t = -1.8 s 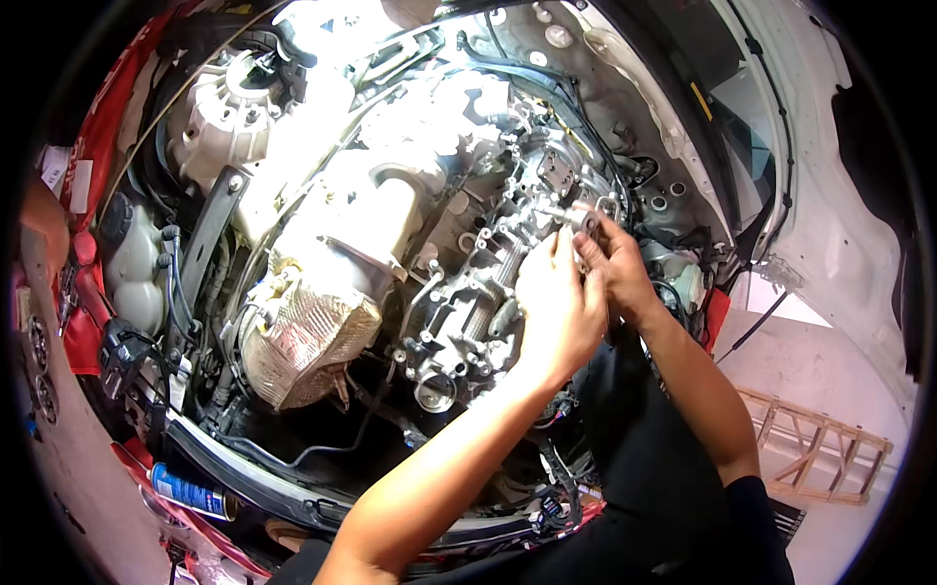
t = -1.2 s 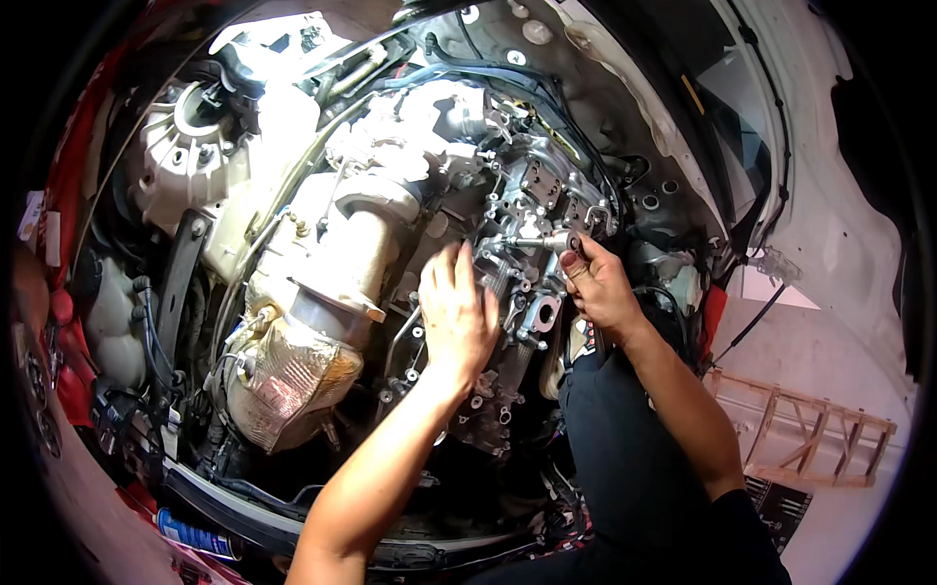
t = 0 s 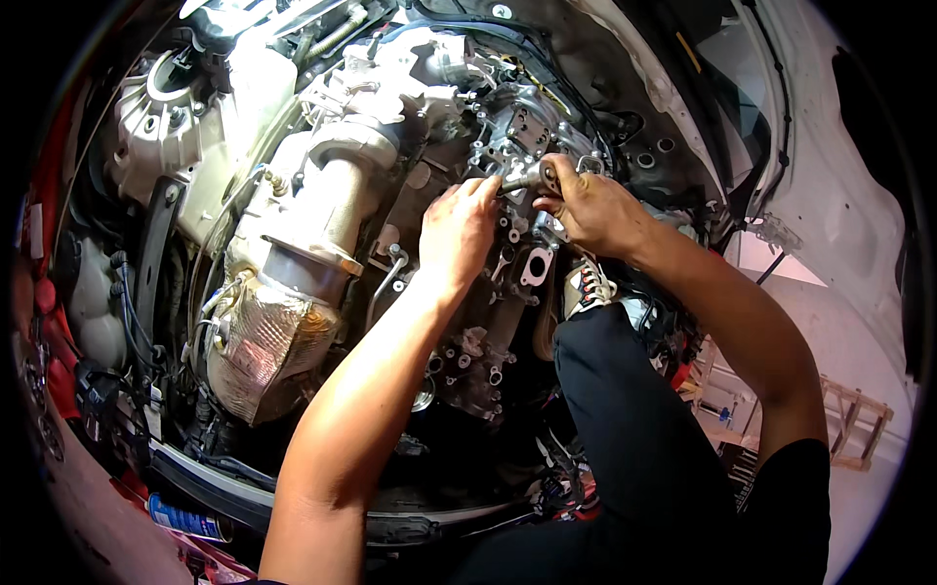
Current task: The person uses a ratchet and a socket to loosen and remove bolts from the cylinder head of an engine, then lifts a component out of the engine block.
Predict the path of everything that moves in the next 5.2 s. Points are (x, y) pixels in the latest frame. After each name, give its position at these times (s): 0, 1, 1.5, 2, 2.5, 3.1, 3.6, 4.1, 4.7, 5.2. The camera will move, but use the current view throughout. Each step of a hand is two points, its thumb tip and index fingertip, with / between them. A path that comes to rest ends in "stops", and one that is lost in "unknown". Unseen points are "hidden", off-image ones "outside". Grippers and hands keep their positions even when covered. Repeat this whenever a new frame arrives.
large ratchet with socket extension: (545, 177) (573, 197) (557, 184) (541, 145) (566, 133) (580, 252) (587, 242) (592, 235) (583, 182) (603, 171)
left hand: (496, 206)/(496, 183) (518, 191)/(524, 177) (510, 181)/(505, 174) (503, 180)/(505, 164) (527, 185)/(522, 170) (542, 213)/(545, 200) (536, 205)/(537, 193) (536, 208)/(540, 189) (535, 209)/(534, 195) (563, 208)/(560, 198)
right hand: (547, 202)/(553, 167) (574, 220)/(597, 229) (570, 200)/(588, 195) (563, 126)/(552, 114) (570, 115)/(579, 116) (574, 283)/(576, 272) (581, 281)/(593, 268) (597, 271)/(604, 242) (607, 186)/(598, 165) (618, 157)/(621, 144)

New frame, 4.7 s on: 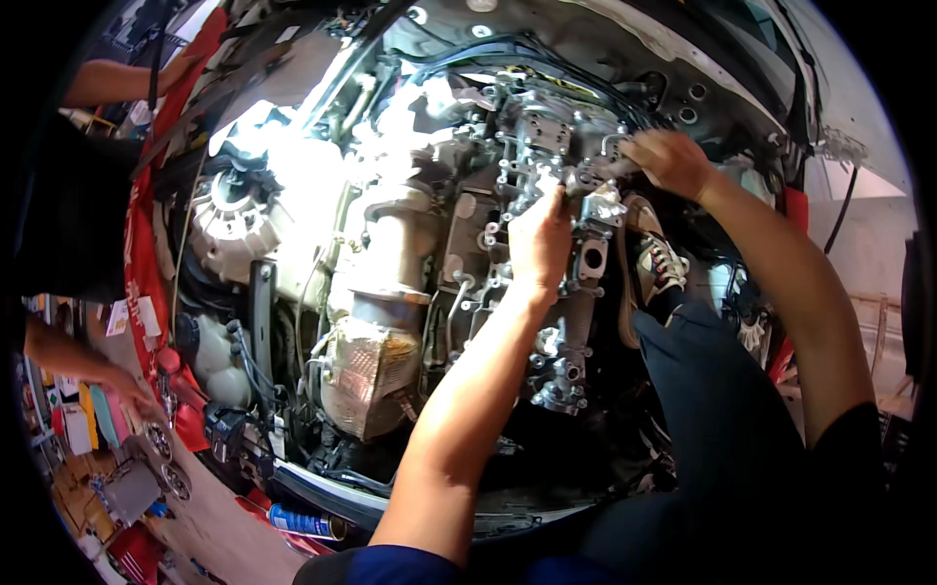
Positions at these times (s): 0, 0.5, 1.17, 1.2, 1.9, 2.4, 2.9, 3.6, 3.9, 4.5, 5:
large ratchet with socket extension: (608, 164) (617, 147) (673, 231) (675, 225) (649, 225) (636, 222) (667, 207) (667, 206) (656, 210) (663, 225) (661, 225)
left hand: (569, 205)/(564, 193) (589, 197)/(585, 189) (609, 233)/(616, 219) (612, 230)/(619, 217) (593, 221)/(588, 205) (596, 230)/(596, 203) (611, 221)/(603, 190) (608, 221)/(600, 193) (603, 220)/(598, 196) (637, 186)/(633, 206) (631, 188)/(625, 200)
right hand: (638, 159)/(618, 141) (631, 127)/(627, 113) (686, 257)/(688, 237) (689, 257)/(691, 236) (654, 253)/(655, 234) (664, 240)/(662, 217) (694, 226)/(698, 215) (682, 222)/(692, 223) (676, 239)/(686, 227) (671, 244)/(680, 227) (673, 235)/(682, 234)

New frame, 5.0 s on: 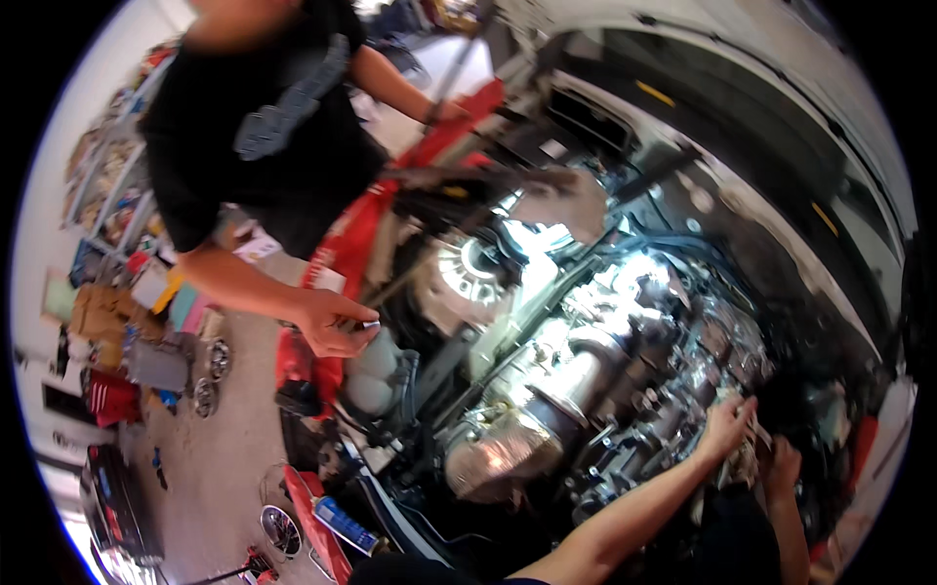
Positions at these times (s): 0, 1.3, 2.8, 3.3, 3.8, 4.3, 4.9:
large ratchet with socket extension: (761, 434) (734, 374) (763, 461) (776, 456) (783, 425) (757, 384) (721, 424)
left hand: (755, 399)/(746, 407) (713, 428)/(717, 407) (733, 432)/(738, 419) (782, 421)/(771, 426) (781, 427)/(774, 417) (736, 437)/(738, 416) (672, 427)/(674, 421)
right hand: (766, 445)/(773, 446) (727, 333)/(729, 322) (757, 482)/(767, 490) (772, 468)/(785, 467) (790, 421)/(800, 421) (744, 336)/(737, 327) (752, 447)/(760, 436)

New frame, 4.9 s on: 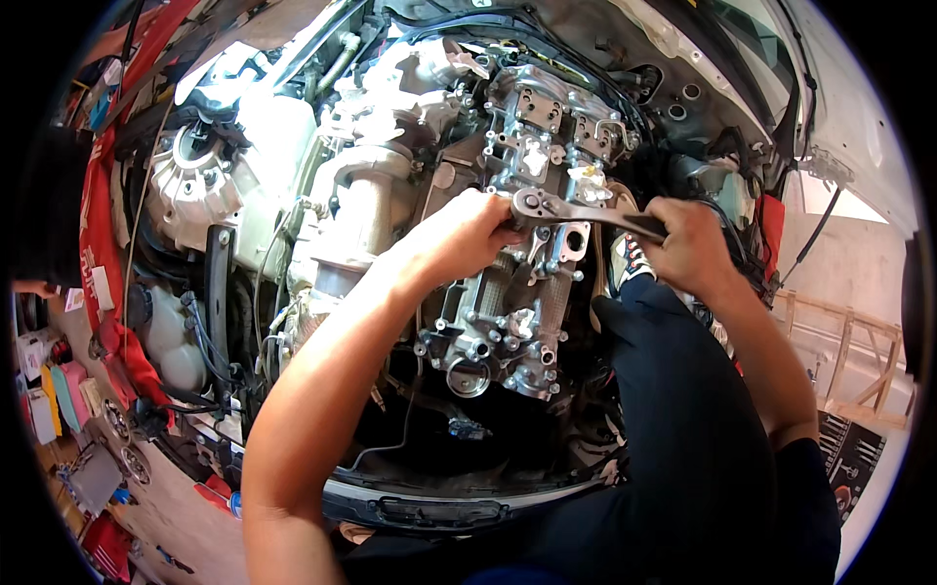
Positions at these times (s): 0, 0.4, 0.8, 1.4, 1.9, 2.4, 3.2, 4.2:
large ratchet with socket extension: (589, 214) (574, 270) (600, 231) (606, 266) (640, 269) (614, 313) (609, 338) (593, 392)
left hand: (519, 235)/(519, 226) (504, 240)/(510, 229) (526, 241)/(521, 227) (546, 243)/(545, 233) (580, 250)/(578, 234) (580, 266)/(587, 250) (586, 266)/(585, 247) (546, 325)/(559, 306)
right hand: (645, 236)/(652, 219) (588, 331)/(610, 317) (635, 258)/(635, 229) (617, 315)/(635, 296) (647, 320)/(662, 301) (578, 357)/(605, 343) (592, 303)/(611, 276) (567, 329)/(573, 347)

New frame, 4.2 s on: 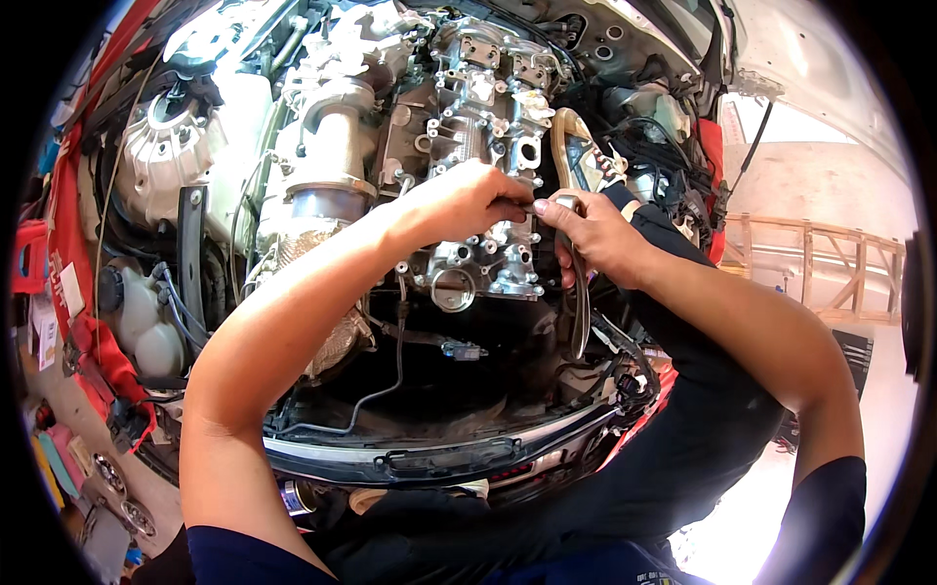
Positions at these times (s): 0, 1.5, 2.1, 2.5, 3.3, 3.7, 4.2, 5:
large ratchet with socket extension: (577, 271) (504, 209) (535, 218) (540, 198) (529, 210) (552, 187) (526, 202) (569, 156)
left hand: (516, 217)/(524, 201) (445, 228)/(447, 209) (458, 225)/(452, 212) (479, 228)/(476, 216) (505, 233)/(504, 219) (503, 232)/(498, 216) (495, 234)/(487, 220) (492, 235)/(489, 220)
right hand: (538, 207)/(546, 230) (497, 229)/(503, 214) (526, 236)/(532, 223) (556, 232)/(551, 216) (526, 227)/(536, 208) (526, 231)/(537, 220) (505, 236)/(523, 218) (515, 238)/(525, 219)

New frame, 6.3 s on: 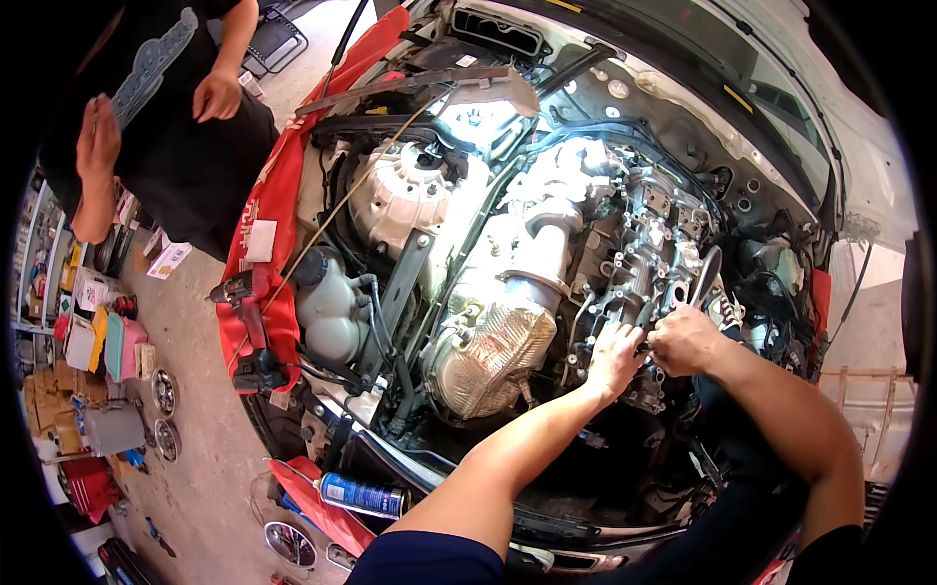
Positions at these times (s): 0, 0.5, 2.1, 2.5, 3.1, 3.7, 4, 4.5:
large ratchet with socket extension: (697, 290) (682, 308) (438, 441) (397, 484) (390, 542) (397, 502) (395, 505) (393, 511)
left hand: (644, 352)/(640, 339) (654, 336)/(646, 317) (402, 482)/(384, 466) (407, 506)/(386, 495) (364, 548)/(358, 543) (381, 525)/(371, 516) (383, 521)/(365, 512) (336, 529)/(328, 524)
right hand: (655, 360)/(667, 349) (665, 324)/(672, 311) (439, 416)/(451, 416) (364, 472)/(381, 470) (369, 535)/(380, 534) (369, 491)/(382, 496) (369, 495)/(382, 498) (367, 503)/(380, 505)

